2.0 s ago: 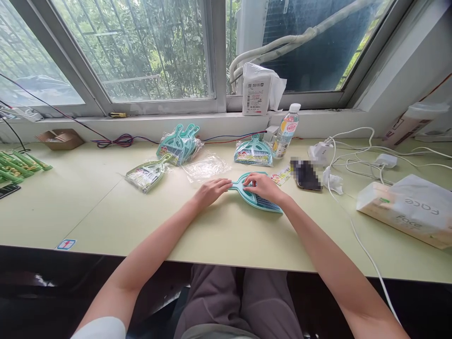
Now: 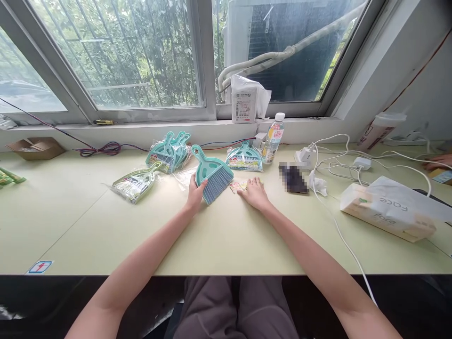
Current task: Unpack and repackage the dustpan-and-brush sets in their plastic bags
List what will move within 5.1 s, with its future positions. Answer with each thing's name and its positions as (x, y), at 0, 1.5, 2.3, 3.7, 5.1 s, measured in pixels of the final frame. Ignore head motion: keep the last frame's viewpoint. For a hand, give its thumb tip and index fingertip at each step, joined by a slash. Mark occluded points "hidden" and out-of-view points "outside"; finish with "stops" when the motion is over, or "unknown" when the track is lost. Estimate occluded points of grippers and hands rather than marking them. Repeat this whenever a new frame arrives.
teal dustpan-and-brush set: (212, 176) (219, 181) (223, 182) (222, 179) (224, 176)
colorful paper label: (237, 186) (199, 226) (223, 193) (227, 188) (227, 185)
left hand: (207, 177)/(202, 172) (212, 186)/(214, 181) (215, 181)/(219, 181) (217, 188)/(211, 173) (216, 184)/(214, 171)
right hand: (239, 189)/(247, 178) (202, 228)/(191, 205) (233, 180)/(236, 183) (235, 181)/(237, 178) (230, 185)/(231, 183)

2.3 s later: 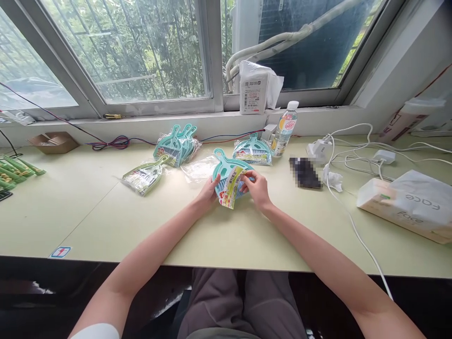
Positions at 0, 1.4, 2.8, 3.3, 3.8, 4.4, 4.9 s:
teal dustpan-and-brush set: (230, 175) (229, 172) (231, 170) (231, 170) (234, 171) (239, 171) (241, 170)
colorful paper label: (230, 186) (235, 181) (235, 178) (236, 176) (239, 176) (244, 175) (245, 174)
clear plastic bag: (198, 169) (198, 169) (198, 169) (198, 169) (197, 169) (206, 177) (199, 172)
left hand: (222, 174)/(226, 174) (224, 181)/(218, 166) (223, 177)/(221, 165) (209, 167)/(216, 167) (202, 180)/(209, 180) (198, 180)/(210, 177) (183, 171)/(195, 168)

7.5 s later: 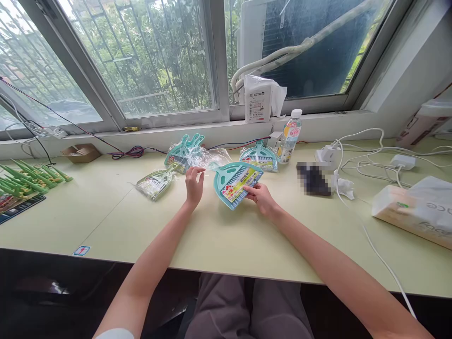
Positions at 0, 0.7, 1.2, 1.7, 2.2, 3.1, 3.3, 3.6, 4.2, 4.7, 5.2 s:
teal dustpan-and-brush set: (235, 182) (239, 174) (235, 177) (234, 180) (237, 175) (238, 175) (240, 174) (243, 174) (243, 175) (243, 177) (237, 179)
clear plastic bag: (214, 160) (216, 144) (213, 150) (221, 156) (222, 158) (224, 158) (226, 158) (230, 159) (231, 161) (231, 163) (225, 162)
left hand: (203, 173)/(206, 171) (214, 177)/(206, 161) (191, 165)/(188, 162) (212, 173)/(219, 169) (227, 182)/(233, 181) (227, 192)/(227, 175) (229, 190)/(218, 169) (228, 187)/(222, 171) (229, 189)/(234, 188) (229, 189)/(236, 187) (230, 188)/(237, 180)

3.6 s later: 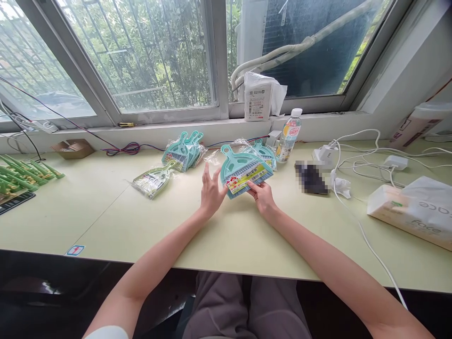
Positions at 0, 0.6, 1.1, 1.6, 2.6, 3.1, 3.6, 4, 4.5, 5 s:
teal dustpan-and-brush set: (243, 171) (243, 173) (243, 175) (236, 177) (228, 185) (225, 187) (224, 187) (233, 177) (242, 172) (249, 168)
colorful paper label: (246, 177) (246, 179) (246, 179) (241, 181) (236, 190) (234, 191) (237, 184) (239, 183) (246, 179) (252, 175)
clear plastic bag: (230, 156) (231, 159) (231, 161) (224, 159) (217, 168) (214, 171) (214, 172) (224, 159) (233, 161) (242, 161)
left hand: (227, 185)/(221, 168) (228, 186)/(233, 186) (229, 187)/(235, 185) (229, 185)/(236, 178) (230, 188)/(240, 175) (229, 188)/(240, 175) (230, 190)/(243, 180) (221, 182)/(213, 166) (236, 183)/(237, 178) (245, 195)/(249, 187)
right hand: (248, 180)/(249, 178) (247, 181)/(249, 179) (247, 181)/(249, 180) (241, 185)/(242, 182) (235, 190)/(235, 186) (234, 192)/(234, 188) (234, 192)/(234, 188) (239, 185)/(240, 182) (246, 181)/(248, 179) (252, 178)/(254, 177)

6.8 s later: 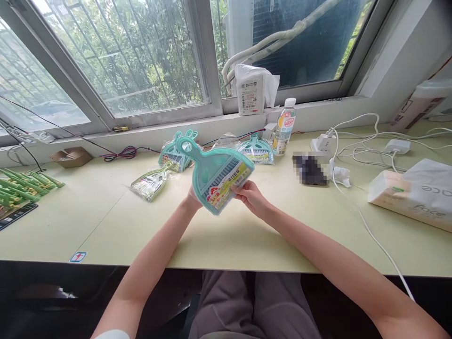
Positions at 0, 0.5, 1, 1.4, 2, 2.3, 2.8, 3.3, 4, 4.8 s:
teal dustpan-and-brush set: (219, 177) (232, 167) (232, 165) (232, 166) (232, 166) (231, 167) (231, 168) (217, 163) (222, 165) (229, 171)
colorful paper label: (227, 186) (237, 174) (237, 172) (236, 174) (237, 173) (236, 174) (236, 175) (223, 170) (227, 172) (233, 177)
clear plastic bag: (218, 169) (232, 161) (232, 159) (232, 159) (232, 161) (231, 163) (231, 167) (222, 168) (226, 171) (231, 173)
left hand: (202, 166)/(220, 168) (214, 171)/(225, 165) (227, 181)/(226, 170) (227, 180)/(227, 169) (228, 185)/(229, 175) (227, 184)/(228, 176) (225, 183)/(228, 176) (213, 177)/(215, 172) (214, 179)/(217, 173) (221, 187)/(225, 181)
right hand: (232, 185)/(230, 181) (241, 176)/(242, 173) (241, 176)/(241, 172) (240, 176)/(241, 172) (240, 177)/(241, 173) (241, 176)/(239, 174) (242, 176)/(240, 175) (257, 167)/(250, 159) (267, 168)/(249, 161) (256, 168)/(252, 168)

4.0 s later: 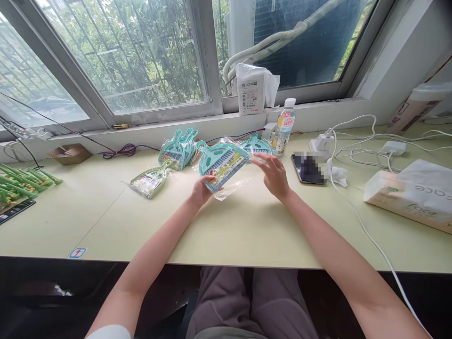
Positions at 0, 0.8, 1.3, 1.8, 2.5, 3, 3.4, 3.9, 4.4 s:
teal dustpan-and-brush set: (222, 164) (229, 170) (230, 171) (234, 169) (231, 166) (238, 168) (255, 153) (251, 149) (249, 148)
colorful paper label: (226, 170) (232, 176) (234, 177) (236, 177) (232, 177) (239, 176) (254, 162) (250, 156) (249, 156)
clear plastic bag: (225, 169) (231, 171) (232, 172) (234, 170) (231, 167) (237, 168) (254, 153) (251, 149) (249, 149)
bagged olive-green dustpan set: (150, 181) (150, 181) (150, 181) (150, 181) (150, 181) (150, 181) (142, 184) (168, 185) (191, 183)
left hand: (214, 178)/(216, 172) (220, 185)/(225, 179) (223, 188)/(229, 181) (222, 179)/(213, 166) (213, 176)/(199, 159) (211, 174)/(205, 162) (171, 181)/(162, 175) (174, 173)/(167, 166) (182, 178)/(172, 176)
right hand: (266, 167)/(249, 160) (255, 167)/(251, 167) (254, 168)/(251, 169) (251, 170)/(253, 166) (248, 171)/(254, 170) (249, 174)/(260, 169) (266, 162)/(276, 159) (261, 155)/(270, 151) (250, 165)/(245, 157)

